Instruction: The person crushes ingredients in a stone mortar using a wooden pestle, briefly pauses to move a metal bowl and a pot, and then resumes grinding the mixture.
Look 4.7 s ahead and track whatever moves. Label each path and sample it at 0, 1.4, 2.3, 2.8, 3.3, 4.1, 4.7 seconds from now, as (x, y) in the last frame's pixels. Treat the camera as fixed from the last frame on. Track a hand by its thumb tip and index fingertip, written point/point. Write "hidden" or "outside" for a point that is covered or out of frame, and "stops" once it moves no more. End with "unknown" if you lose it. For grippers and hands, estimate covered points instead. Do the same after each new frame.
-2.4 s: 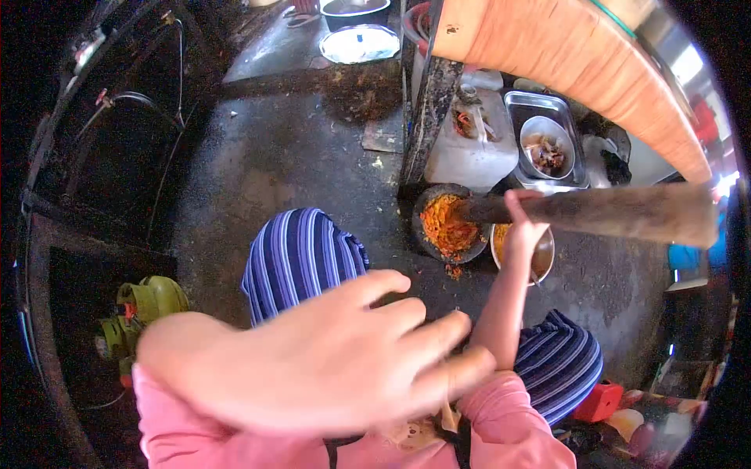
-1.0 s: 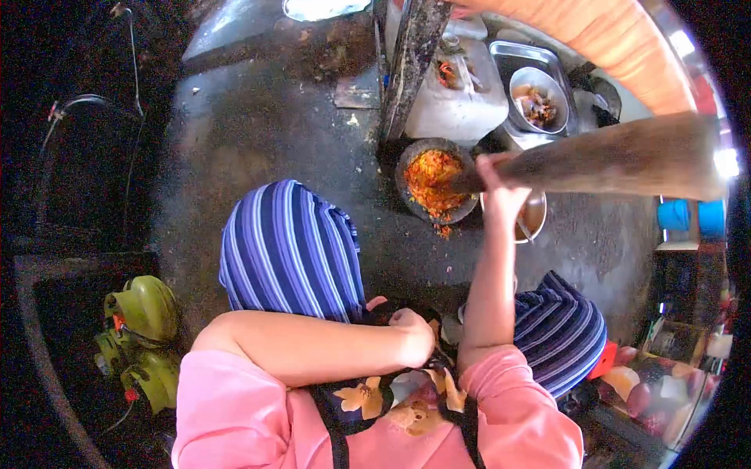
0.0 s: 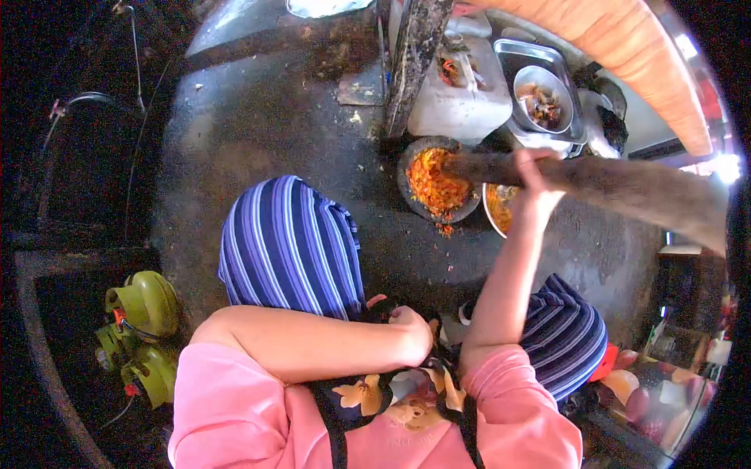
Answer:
long wooden pestle: (581, 179) (551, 192) (535, 183) (539, 178) (547, 193) (557, 181) (535, 195)
right hand: (515, 155)/(529, 154) (505, 168)/(518, 169) (470, 175)/(482, 172) (468, 169)/(480, 167) (485, 166)/(492, 167) (485, 165)/(497, 161) (473, 174)/(489, 168)

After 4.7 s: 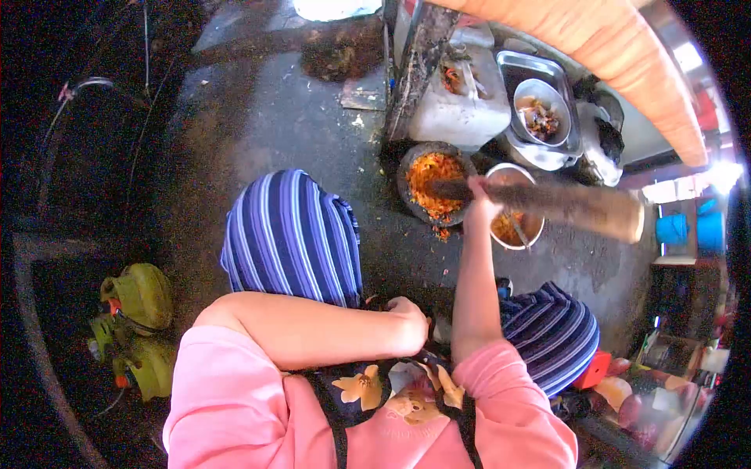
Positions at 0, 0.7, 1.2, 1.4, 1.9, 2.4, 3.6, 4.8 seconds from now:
long wooden pestle: (530, 199) (535, 146) (460, 134) (456, 125) (456, 128) (468, 130) (469, 126) (464, 121)
rectangular steel tray: (535, 86) (535, 86) (547, 98) (546, 99) (559, 107) (500, 89) (479, 77) (490, 75)
metal bowl of meat pieces: (541, 114) (541, 114) (541, 114) (546, 112) (588, 128) (526, 89) (504, 66) (463, 53)
left hand: (395, 348)/(399, 337) (476, 234)/(478, 193) (476, 140)/(449, 94) (470, 135)/(439, 82) (477, 143)/(448, 93) (490, 150)/(463, 96) (491, 149)/(464, 95) (489, 144)/(470, 102)
right hand: (472, 178)/(487, 172) (457, 170)/(465, 164) (518, 144)/(519, 148) (528, 139)/(527, 144) (581, 173)/(578, 169) (554, 132)/(552, 128) (522, 97)/(529, 102) (480, 70)/(482, 51)

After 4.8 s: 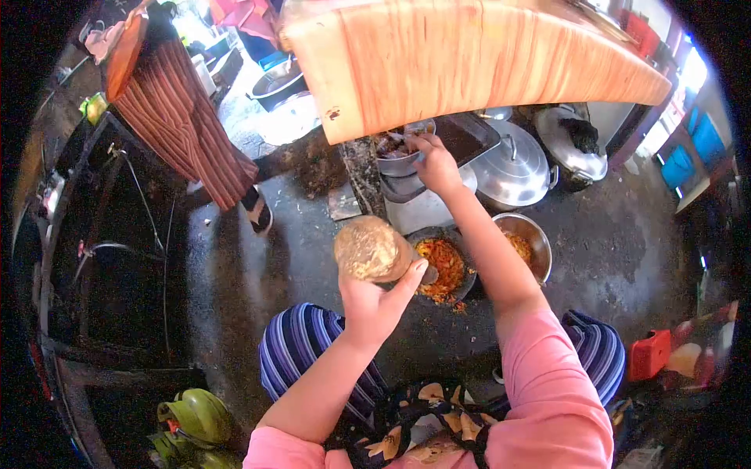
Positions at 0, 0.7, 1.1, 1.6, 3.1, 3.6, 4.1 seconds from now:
long wooden pestle: (390, 257) (499, 240) (487, 259) (532, 245) (505, 231) (494, 203) (514, 218)
left hand: (418, 266)/(390, 237) (527, 446)/(540, 421) outside/(478, 457) (412, 435)/(426, 414) (344, 302)/(352, 284) (347, 303)/(350, 283) (355, 297)/(357, 280)
right hand: (420, 161)/(413, 142) (435, 263)/(448, 254) (448, 259)/(455, 256) (439, 266)/(449, 258) (450, 240)/(463, 234) (435, 239)/(452, 229) (448, 241)/(462, 231)

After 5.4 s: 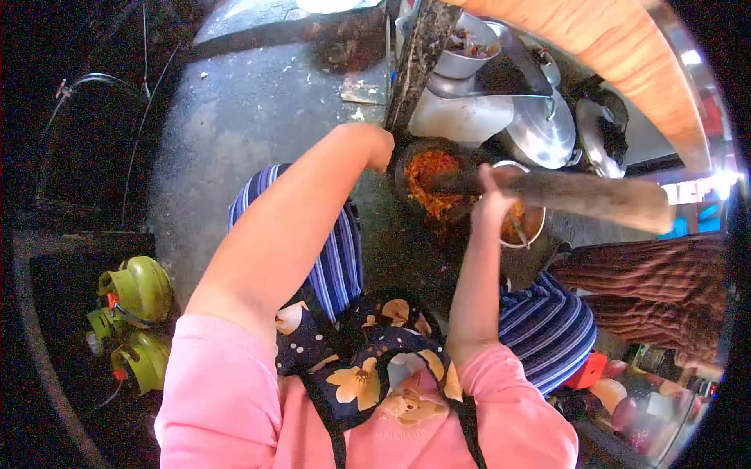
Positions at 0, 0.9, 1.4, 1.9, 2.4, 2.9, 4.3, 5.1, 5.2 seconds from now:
long wooden pestle: (542, 190) (536, 183) (533, 189) (533, 184) (556, 190) (560, 181) (542, 189) (532, 186) (534, 197)
right hand: (486, 165)/(507, 163) (468, 172)/(479, 168) (462, 178)/(479, 171) (462, 169)/(474, 167) (478, 160)/(494, 159) (488, 162)/(507, 157) (490, 164)/(506, 162) (475, 168)/(492, 164) (471, 172)/(490, 170)

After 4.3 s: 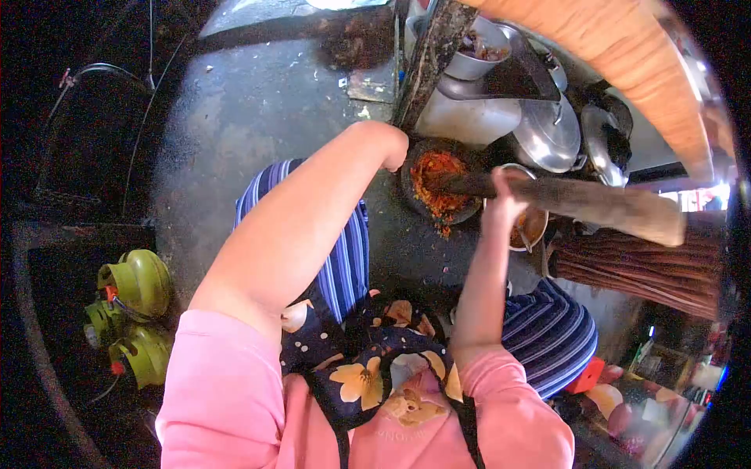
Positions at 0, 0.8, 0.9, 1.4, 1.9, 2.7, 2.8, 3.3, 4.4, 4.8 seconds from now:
long wooden pestle: (549, 196) (539, 192) (541, 203) (542, 196) (545, 181) (582, 164) (547, 197) (543, 200) (587, 183) (554, 195)
left hand: (385, 165)/(391, 153) (385, 166)/(388, 159) (386, 170)/(388, 163) (388, 168)/(390, 159) (389, 169)/(388, 159) (449, 277)/(490, 248) (466, 379)/(520, 360) (391, 332)/(419, 322) (401, 327)/(400, 324) (402, 327)/(404, 323)
right hand: (498, 169)/(514, 167) (483, 172)/(500, 168) (479, 175)/(498, 174) (481, 173)/(494, 174) (470, 175)/(484, 172) (490, 160)/(506, 159) (476, 169)/(493, 167) (473, 170)/(486, 170) (531, 160)/(539, 165) (502, 169)/(516, 170)

